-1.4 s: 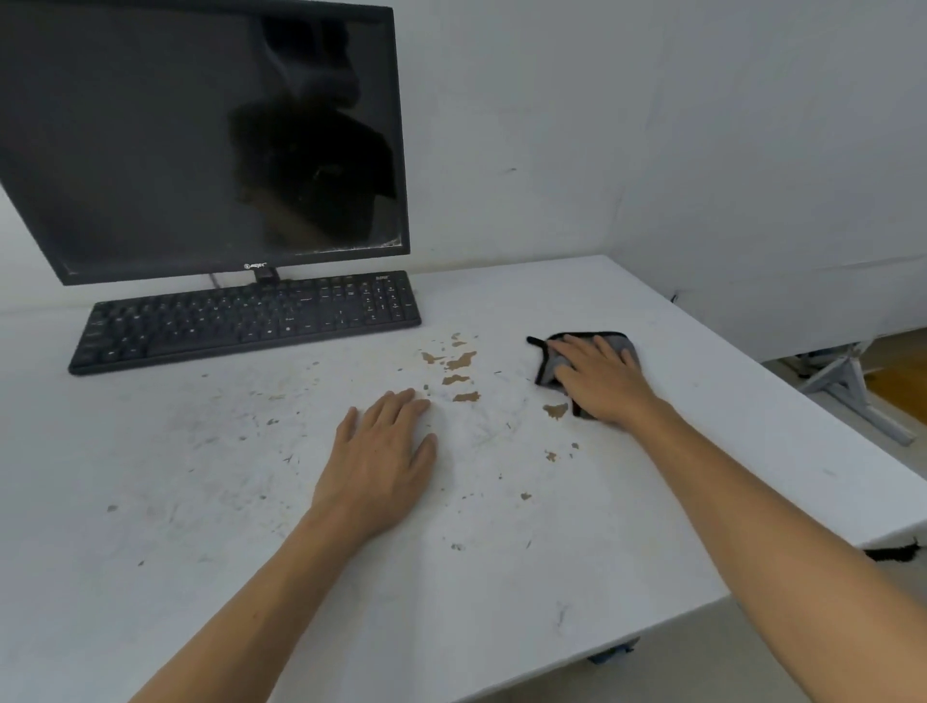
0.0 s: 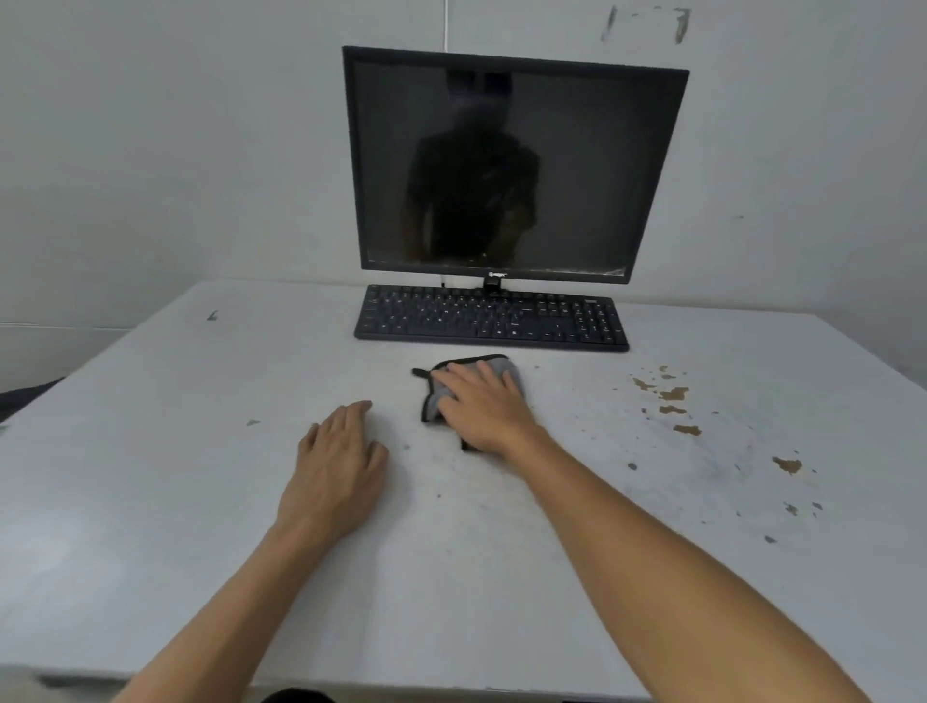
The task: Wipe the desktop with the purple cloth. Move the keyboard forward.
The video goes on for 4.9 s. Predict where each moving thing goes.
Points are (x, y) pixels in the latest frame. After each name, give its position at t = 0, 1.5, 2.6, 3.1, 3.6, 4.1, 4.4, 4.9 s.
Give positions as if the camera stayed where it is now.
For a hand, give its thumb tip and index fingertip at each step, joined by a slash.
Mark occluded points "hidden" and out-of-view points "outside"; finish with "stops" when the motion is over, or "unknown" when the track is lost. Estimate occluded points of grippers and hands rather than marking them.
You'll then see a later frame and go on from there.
gray cloth with dark trim: (469, 394) (627, 498) (786, 347) stops
black keyboard: (491, 317) (491, 317) (491, 317) (491, 317) (491, 317) (488, 315) (490, 335) (498, 432)
left hand: (371, 443)/(367, 404) (664, 438)/(658, 453) (778, 332)/(723, 332) (615, 355)/(587, 341) (383, 345)/(374, 335) (384, 324)/(378, 332) (364, 346)/(362, 359) (324, 446)/(319, 460)
right hand: (446, 393)/(435, 368) (732, 460)/(715, 455) (880, 321)/(885, 332) (724, 344)/(712, 340) (623, 353)/(616, 348) (620, 338)/(608, 325) (641, 360)/(617, 344) (700, 468)/(663, 437)

